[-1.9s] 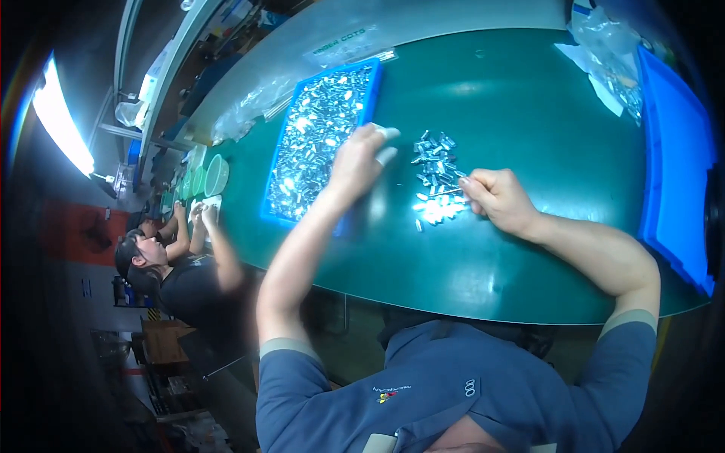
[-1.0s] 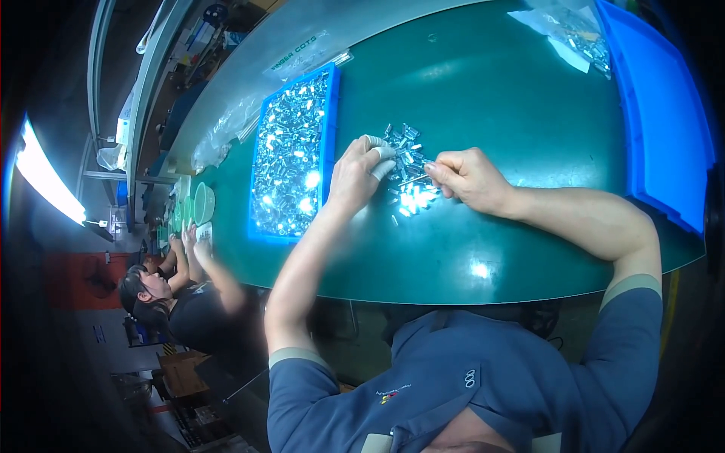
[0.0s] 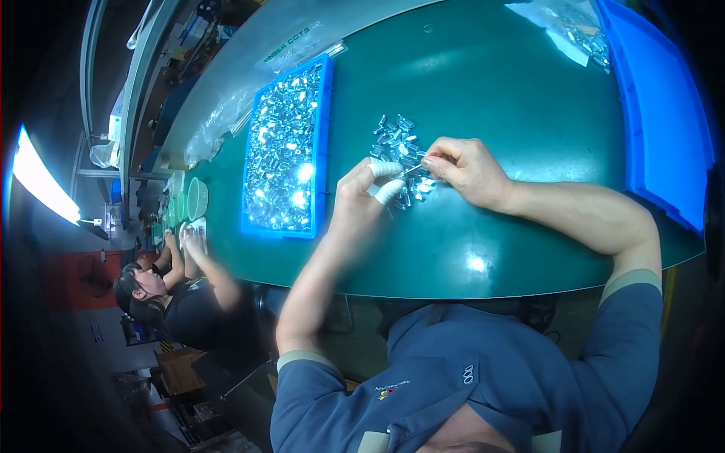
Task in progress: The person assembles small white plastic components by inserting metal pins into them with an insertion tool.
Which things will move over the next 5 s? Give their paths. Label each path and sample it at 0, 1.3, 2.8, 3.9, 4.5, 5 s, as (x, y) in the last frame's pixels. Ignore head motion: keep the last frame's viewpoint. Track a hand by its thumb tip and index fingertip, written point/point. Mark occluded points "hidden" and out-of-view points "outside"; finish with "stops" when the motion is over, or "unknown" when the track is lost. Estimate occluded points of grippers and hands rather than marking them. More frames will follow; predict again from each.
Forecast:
thin metal rod tool: (413, 169) (412, 164) (415, 156) (422, 167) (418, 163) (415, 151)
small shiny metal sleeve: hidden hidden (399, 158) (414, 173) (414, 165) hidden
left hand: (404, 185)/(399, 171) (317, 123)/(311, 117) (396, 155)/(394, 150) (411, 182)/(414, 172) (421, 172)/(420, 158) (290, 92)/(285, 89)
right hand: (425, 158)/(433, 170) (428, 151)/(438, 175) (429, 150)/(437, 176) (429, 153)/(439, 173) (427, 151)/(440, 177) (429, 139)/(440, 165)

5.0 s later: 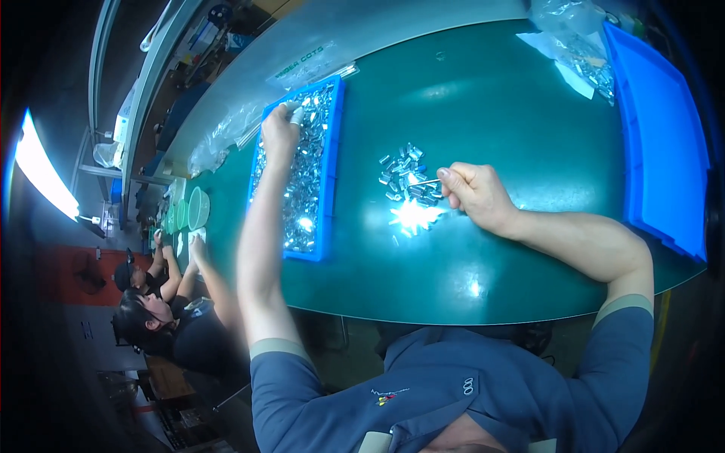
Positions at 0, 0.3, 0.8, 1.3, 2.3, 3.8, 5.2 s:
thin metal rod tool: (426, 182) (425, 180) (427, 182) (433, 184) (454, 194) (451, 199) (449, 200)
small shiny metal sleeve: hidden hidden hidden (418, 187) (427, 202) (429, 206) (426, 208)
left hand: (301, 112)/(296, 108) (350, 130)/(347, 119) (388, 165)/(391, 152) (418, 192)/(415, 180) (435, 204)/(430, 195) (441, 210)/(435, 201) (442, 212)/(435, 201)
right hand: (440, 171)/(448, 196) (442, 169)/(449, 194) (439, 175)/(444, 193) (447, 175)/(447, 189) (461, 182)/(467, 200) (457, 196)/(459, 197) (460, 194)/(463, 200)

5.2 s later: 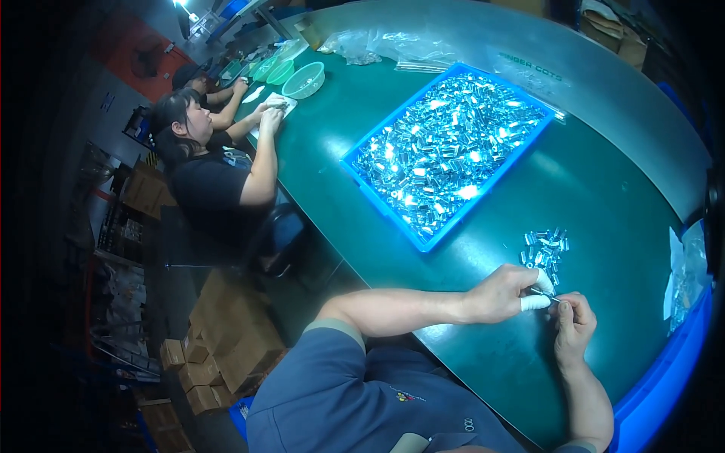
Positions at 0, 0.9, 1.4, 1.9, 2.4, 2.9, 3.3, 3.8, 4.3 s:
thin metal rod tool: (549, 297) (548, 296) (547, 297) (545, 284) (554, 273) stops
small shiny metal sleeve: hidden hidden hidden hidden hidden hidden hidden (543, 243) (546, 258)
left hand: (546, 307)/(547, 293) (546, 305)/(546, 291) (545, 308)/(547, 294) (535, 283)/(540, 270) (494, 102)/(492, 93) (542, 221)/(550, 209) (539, 233)/(547, 223) (545, 243)/(551, 232) (542, 258)/(543, 247)
right hand: (562, 302)/(556, 305) (561, 298)/(553, 308) (563, 300)/(552, 311) (563, 285)/(550, 300) (574, 278)/(556, 293) (576, 277)/(559, 292) (577, 277)/(559, 291) stops

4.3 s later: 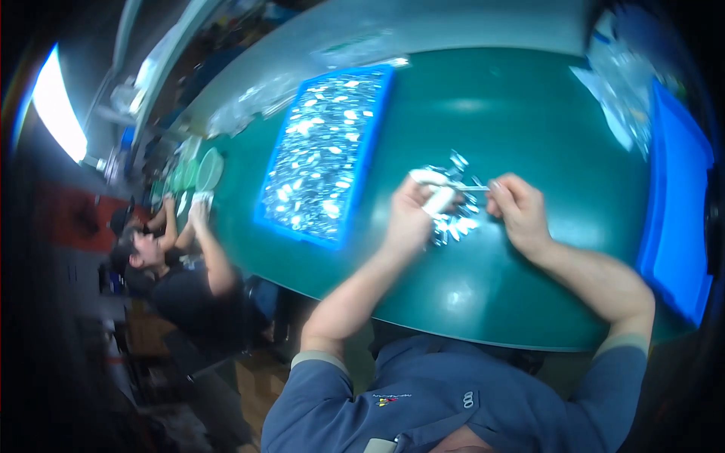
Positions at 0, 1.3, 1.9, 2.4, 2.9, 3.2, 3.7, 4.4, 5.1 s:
thin metal rod tool: (475, 188) (484, 209) (477, 207) (473, 208) (465, 194) (487, 165) (479, 171) (492, 179) (497, 185)
small shiny metal sleeve: (455, 187) (467, 209) (466, 209) (466, 207) hidden hidden hidden hidden hidden
left hand: (450, 190)/(447, 180) (477, 217)/(475, 209) (471, 217)/(472, 207) (465, 213)/(465, 200) (340, 96)/(335, 90) (383, 108)/(383, 96) (440, 162)/(443, 151) (465, 179)/(469, 172) (488, 200)/(483, 187)
right hand: (493, 186)/(491, 200) (496, 206)/(493, 213) (486, 199)/(487, 222) (485, 195)/(487, 220) (485, 186)/(485, 207) (507, 165)/(499, 187) (499, 169)/(495, 188) (503, 180)/(504, 187) (507, 178)/(502, 192)

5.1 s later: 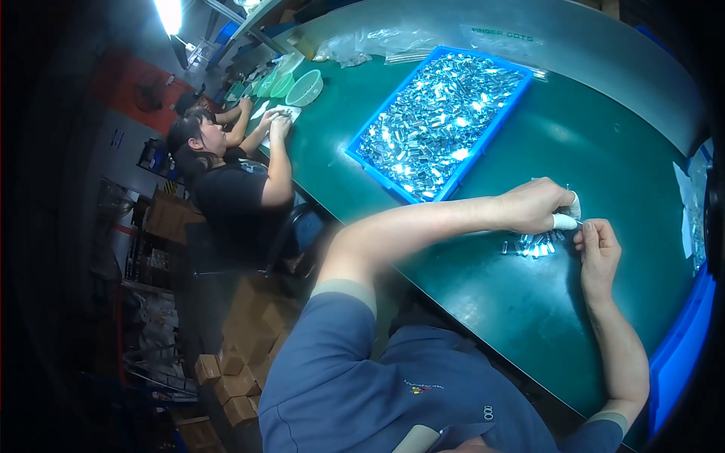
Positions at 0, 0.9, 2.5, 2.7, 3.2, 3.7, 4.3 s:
thin metal rod tool: (580, 223) (580, 222) (581, 202) (581, 203) (573, 202) (580, 218) (580, 218)
small shiny metal sleeve: hidden hidden (558, 186) (559, 186) (559, 191) (567, 211) (571, 211)
left hand: (572, 232)/(570, 218) (568, 223)/(568, 212) (554, 193)/(562, 183) (555, 190)/(563, 182) (557, 200)/(564, 191) (566, 219)/(565, 209) (574, 224)/(574, 213)
right hand: (591, 221)/(581, 231) (592, 223)/(582, 237) (598, 211)/(585, 221) (597, 211)/(585, 219) (589, 211)/(579, 216) (597, 216)/(584, 236) (593, 221)/(581, 231)

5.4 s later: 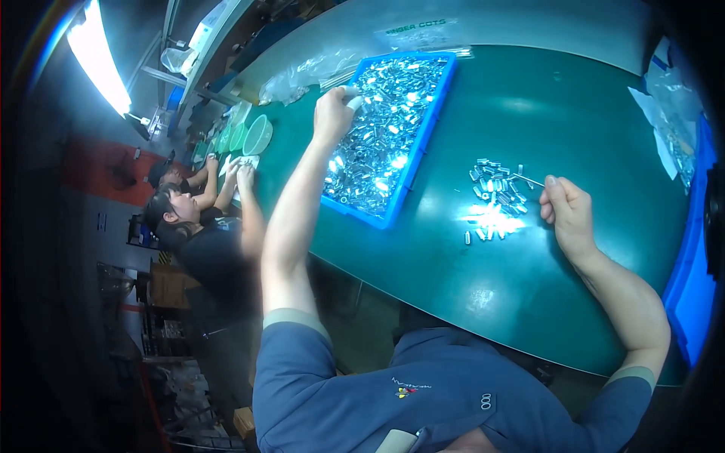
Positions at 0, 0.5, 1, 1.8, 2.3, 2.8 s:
thin metal rod tool: (529, 180) (533, 165) (532, 170) (530, 182) (527, 179) (535, 171)
left hand: (362, 99)/(357, 92) (496, 165)/(502, 150) (504, 163)/(503, 152) (520, 187)/(517, 175) (444, 128)/(440, 119) (414, 127)/(412, 115)
right hand: (550, 177)/(544, 203) (554, 166)/(543, 191) (549, 169)/(539, 194) (538, 179)/(532, 194) (551, 176)/(541, 203) (553, 173)/(548, 185)

